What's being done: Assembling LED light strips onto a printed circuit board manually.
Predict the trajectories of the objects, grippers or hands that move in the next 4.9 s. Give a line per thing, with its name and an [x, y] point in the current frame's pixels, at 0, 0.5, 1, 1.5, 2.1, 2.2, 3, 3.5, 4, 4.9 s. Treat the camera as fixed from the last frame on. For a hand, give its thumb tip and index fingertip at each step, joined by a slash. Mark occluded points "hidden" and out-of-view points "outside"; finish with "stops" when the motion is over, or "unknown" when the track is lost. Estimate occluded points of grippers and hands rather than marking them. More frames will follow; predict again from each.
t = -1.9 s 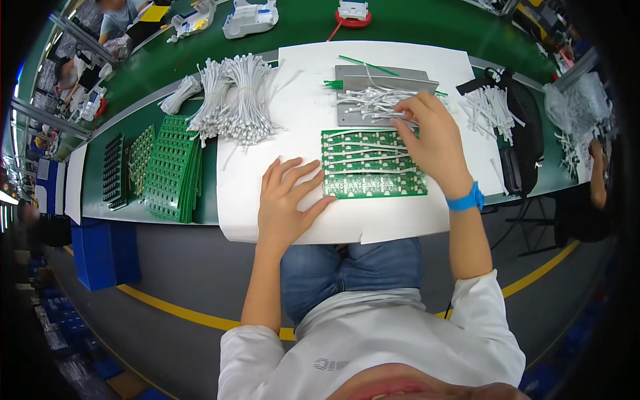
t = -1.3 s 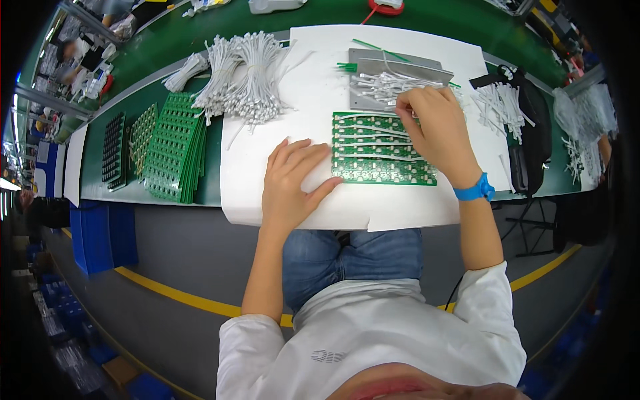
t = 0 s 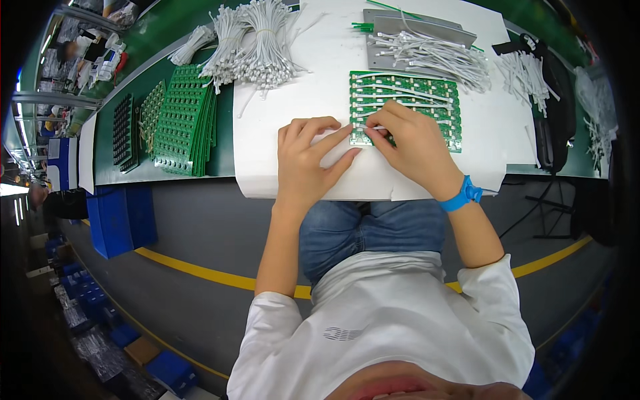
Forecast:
short white wire with connector: [398, 134] [397, 126] [392, 131] [404, 122] stops
short white wire with connector: hidden hidden hidden hidden [448, 63] [460, 58] [402, 145] [400, 149] [388, 158] [396, 153]
left hand: [350, 151]/[350, 128] [352, 151]/[350, 130] [351, 154]/[351, 133] [342, 149]/[347, 130] [340, 148]/[344, 129] [343, 149]/[347, 130] [347, 149]/[349, 139] [349, 152]/[349, 139] [345, 155]/[345, 142] [338, 157]/[340, 145]
right hand: [370, 132]/[374, 129] [369, 127]/[372, 124] [363, 130]/[367, 126] [425, 70]/[429, 64] [423, 59]/[425, 57] [435, 51]/[435, 47] [369, 138]/[372, 133] [368, 140]/[372, 138] [365, 145]/[366, 137] [361, 145]/[364, 142]

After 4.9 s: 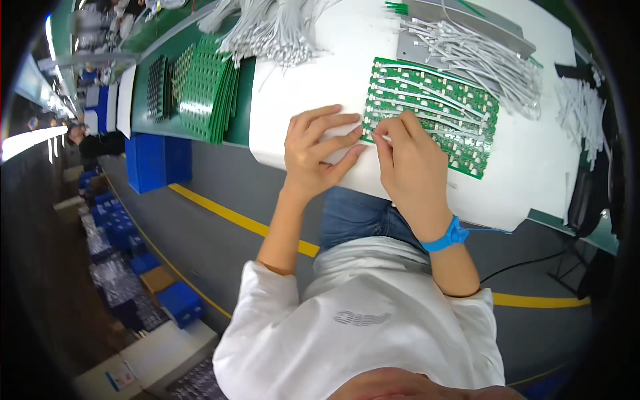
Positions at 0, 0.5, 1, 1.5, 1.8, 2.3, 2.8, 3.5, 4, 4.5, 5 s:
short white wire with connector: hidden hidden hidden hidden [502, 80] [515, 128] [452, 92] [428, 110] [451, 104] [447, 91] [444, 92]
left hand: [357, 144]/[360, 134] [369, 137]/[368, 128] [368, 142]/[370, 132] [372, 164]/[381, 133] [379, 165]/[377, 103] [405, 161]/[393, 73] unknown
right hand: [382, 139]/[385, 137] [388, 129]/[390, 128] [386, 137]/[391, 130] [474, 72]/[478, 63] [468, 65]/[473, 59] [508, 74]/[514, 65] [419, 83]/[424, 79] [391, 107]/[393, 102] [416, 92]/[422, 87] [414, 83]/[417, 77] [411, 82]/[416, 82]

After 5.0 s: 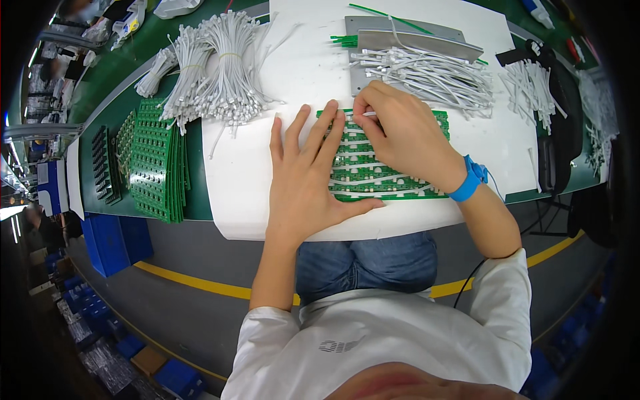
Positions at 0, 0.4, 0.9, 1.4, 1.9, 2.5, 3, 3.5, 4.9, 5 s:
short white wire with connector: hidden hidden hidden [437, 85] [470, 65] [419, 116] [389, 119] stops
left hand: [374, 200]/[341, 115] [372, 198]/[341, 112] [375, 193]/[337, 109] [375, 191]/[341, 113] [375, 192]/[336, 107] [372, 191]/[333, 131] [376, 194]/[338, 141] [370, 194]/[337, 141] [369, 189]/[335, 142] [367, 188]/[333, 142]
right hand: [362, 118]/[367, 116] [360, 112]/[361, 110] [425, 75]/[429, 67] [409, 83]/[416, 82] [444, 38]/[439, 36] [387, 114]/[388, 109] [359, 125]/[362, 120] [358, 124]/[363, 118] [433, 69]/[439, 58] [426, 63]/[430, 50]

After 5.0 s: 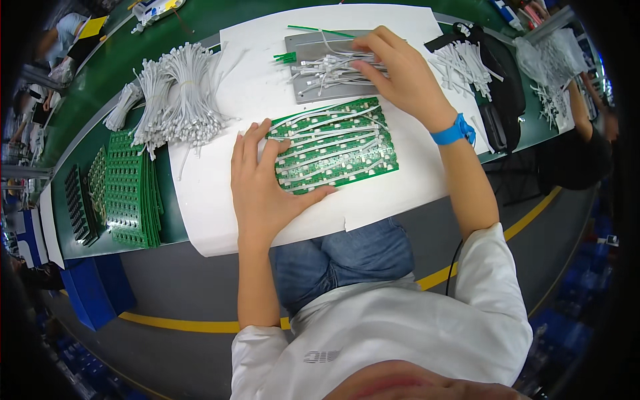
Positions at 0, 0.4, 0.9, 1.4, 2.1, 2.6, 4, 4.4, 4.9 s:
short white wire with connector: hidden [368, 64] [384, 62] [331, 129] [330, 131] [327, 134] hidden hidden hidden
left hand: [326, 185]/[288, 148] [325, 184]/[288, 146] [321, 181]/[287, 147] [319, 187]/[288, 144] [319, 188]/[290, 146] [321, 189]/[291, 145] [294, 183]/[274, 139] stops
right hand: [359, 64]/[360, 53] [342, 63]/[342, 56] [362, 44]/[359, 34] [310, 138]/[316, 138] [309, 139]/[315, 135] [307, 141]/[316, 137] [288, 143]/[290, 137] [288, 142]/[291, 140] [291, 147]/[295, 142]

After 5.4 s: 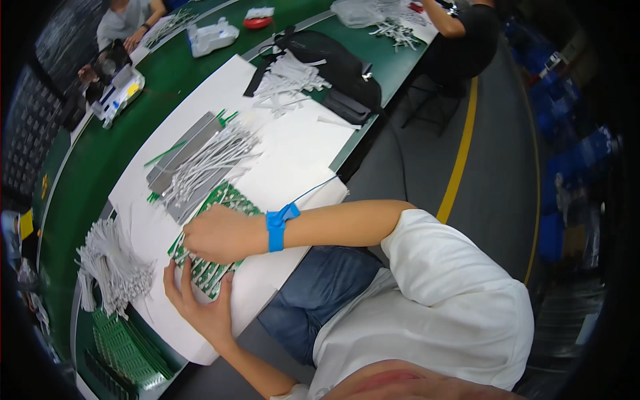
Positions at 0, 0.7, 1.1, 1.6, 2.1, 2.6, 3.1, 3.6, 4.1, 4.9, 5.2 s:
short white wire with connector: hidden [221, 230] [222, 236] [223, 219] [224, 203] [223, 201] [222, 202] [222, 205] [227, 204] [227, 223] [227, 231]
left hand: [223, 277]/[187, 261] [237, 269]/[200, 258] [240, 269]/[203, 261] [244, 264]/[206, 252] [249, 251]/[210, 241] [248, 249]/[211, 242] [247, 249]/[212, 240] [247, 249]/[212, 241] [247, 249]/[209, 240] [232, 262]/[198, 252] [227, 262]/[204, 253]
right hand: [204, 252]/[207, 246] [211, 242]/[210, 238] [213, 248]/[216, 243] [212, 239]/[219, 227] [215, 220]/[221, 213] [215, 218]/[220, 209] [215, 218]/[222, 211] [213, 218]/[220, 215] [216, 220]/[222, 217] [206, 236]/[208, 230] [207, 250]/[213, 246]

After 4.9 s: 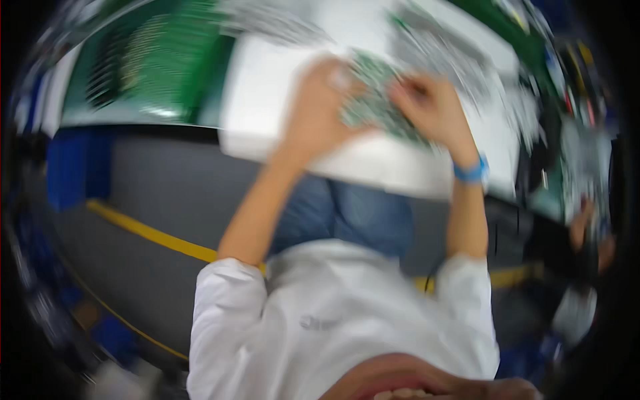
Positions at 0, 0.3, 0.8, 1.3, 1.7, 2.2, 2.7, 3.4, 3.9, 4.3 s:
short white wire with connector: [421, 115] [421, 120] [392, 135] [346, 187] [334, 199] [329, 196] [326, 195] [349, 181] [359, 181] [385, 143]
left hand: [377, 131]/[371, 92] [388, 129]/[392, 103] [379, 145]/[378, 145] [344, 197]/[343, 204] [329, 199]/[328, 206] [321, 194]/[320, 200] [321, 192]/[318, 198] [341, 181]/[337, 188] [351, 185]/[343, 185] [377, 145]/[372, 150]
right hand: [395, 97]/[398, 96] [397, 106]/[394, 109] [389, 141]/[389, 143] [345, 193]/[349, 194] [335, 201]/[336, 200] [329, 201]/[330, 199] [325, 198]/[328, 192] [345, 183]/[347, 182] [366, 187]/[362, 180] [393, 157]/[393, 144]

